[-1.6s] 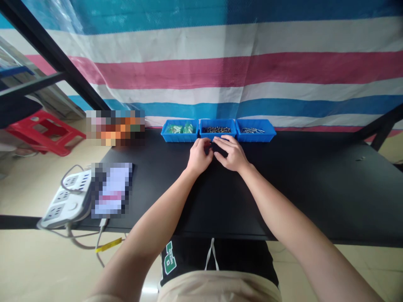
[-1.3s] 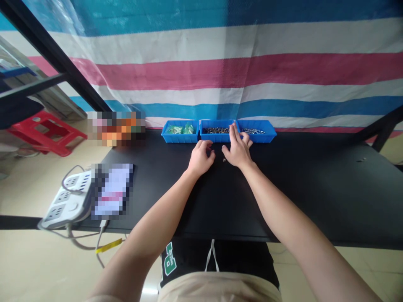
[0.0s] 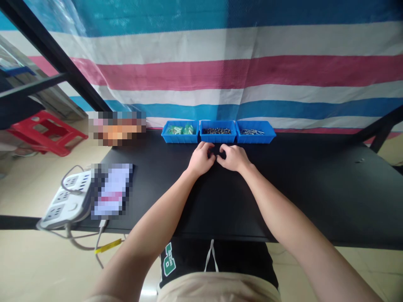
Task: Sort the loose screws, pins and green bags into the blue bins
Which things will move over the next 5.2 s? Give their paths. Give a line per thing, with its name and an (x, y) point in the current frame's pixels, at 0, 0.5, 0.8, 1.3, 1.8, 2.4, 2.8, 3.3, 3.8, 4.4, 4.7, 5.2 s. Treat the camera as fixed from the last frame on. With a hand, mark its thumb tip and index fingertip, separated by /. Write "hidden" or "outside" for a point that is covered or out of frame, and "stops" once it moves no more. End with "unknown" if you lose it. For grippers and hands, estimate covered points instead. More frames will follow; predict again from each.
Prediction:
small dark screw: (221, 157) (219, 155) (216, 155) (217, 156) (217, 156) (217, 154) (218, 149) (217, 148) (218, 147) (213, 148) (213, 148) hidden
left hand: (211, 155)/(215, 148) (212, 155)/(215, 149) (212, 156)/(215, 149) (212, 154)/(216, 149) (210, 153)/(215, 147) (210, 154)/(215, 147) (215, 152)/(218, 148) (217, 151)/(218, 150) (217, 149)/(217, 151) (214, 150)/(212, 144) stops
right hand: (218, 156)/(220, 152) (218, 154)/(221, 155) (215, 155)/(221, 156) (214, 157)/(219, 155) (216, 157)/(218, 155) (219, 155)/(216, 155) (220, 149)/(217, 148) (219, 148)/(217, 143) (219, 147)/(218, 144) (217, 155)/(209, 149) (218, 156)/(210, 148) (222, 151)/(224, 127)

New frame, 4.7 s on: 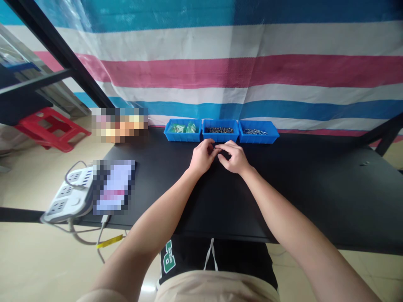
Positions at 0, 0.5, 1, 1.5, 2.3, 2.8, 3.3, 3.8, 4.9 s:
right hand: (219, 155)/(212, 147) (224, 151)/(227, 126) (225, 149)/(229, 130) (231, 146)/(238, 146) (227, 152)/(226, 152) (222, 149)/(217, 147) (219, 148)/(214, 147) (217, 152)/(212, 145) (217, 154)/(212, 145)

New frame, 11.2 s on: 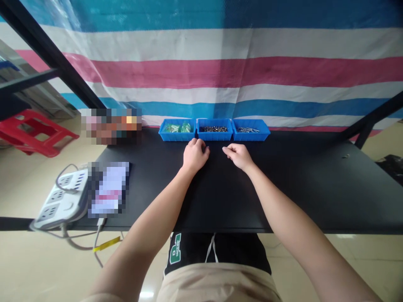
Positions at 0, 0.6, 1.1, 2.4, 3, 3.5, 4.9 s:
blue plastic bin: (177, 130) (177, 130) (177, 131) (203, 157) (207, 157) (211, 155) (216, 152)
bunch of small green bags: (178, 128) (178, 128) (178, 129) (204, 157) (208, 157) (212, 155) (216, 153)
left hand: (207, 147)/(205, 148) (203, 148)/(199, 131) (197, 143)/(192, 134) (192, 136)/(182, 136) (199, 140)/(192, 147) (200, 139)/(196, 143) (210, 147)/(201, 133)
right hand: (222, 148)/(228, 156) (223, 148)/(225, 152) (221, 152)/(223, 157) (225, 150)/(224, 144) (226, 151)/(222, 147) (228, 151)/(229, 155) (222, 150)/(231, 136)

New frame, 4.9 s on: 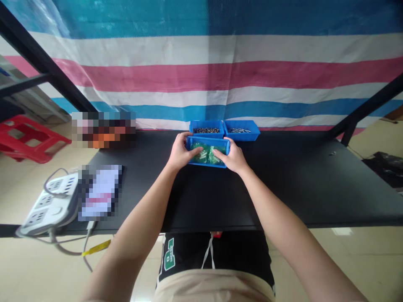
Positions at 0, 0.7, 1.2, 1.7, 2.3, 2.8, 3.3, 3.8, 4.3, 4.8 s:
blue plastic bin: (207, 153) (210, 146) (212, 147) (212, 152) (216, 146) (197, 134) (177, 136) (163, 137) (168, 133) (169, 133)
left hand: (201, 149)/(192, 135) (201, 152)/(195, 134) (206, 163)/(198, 133) (207, 170)/(204, 137) (201, 152)/(191, 127) (178, 139)/(176, 133) unknown
right hand: (213, 151)/(222, 138) (218, 150)/(225, 136) (218, 157)/(223, 141) (216, 159)/(221, 138) (226, 151)/(228, 135) (233, 145)/(224, 129) (225, 148)/(222, 133) (223, 149)/(221, 134) (221, 151)/(219, 134) (219, 153)/(218, 136)

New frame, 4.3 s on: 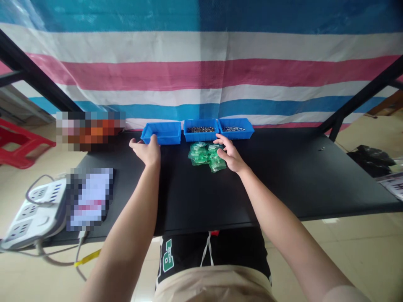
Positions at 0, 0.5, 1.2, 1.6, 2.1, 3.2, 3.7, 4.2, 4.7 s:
bunch of small green bags: (207, 156) (207, 156) (204, 155) (204, 159) (199, 166) (195, 171) stops
left hand: (153, 138)/(136, 137) (187, 146)/(179, 133) (193, 143)/(193, 128) (202, 142)/(207, 135) (207, 155)/(203, 145) (203, 160)/(200, 148) (196, 138)/(199, 133) (196, 140)/(200, 135) (193, 133)/(199, 128)
right hand: (217, 151)/(214, 134) (214, 152)/(213, 136) (203, 164)/(206, 144) (202, 168)/(202, 150) (192, 170)/(195, 146) (209, 154)/(212, 138) (208, 155)/(209, 140) (208, 156)/(209, 141) (215, 150)/(215, 138)

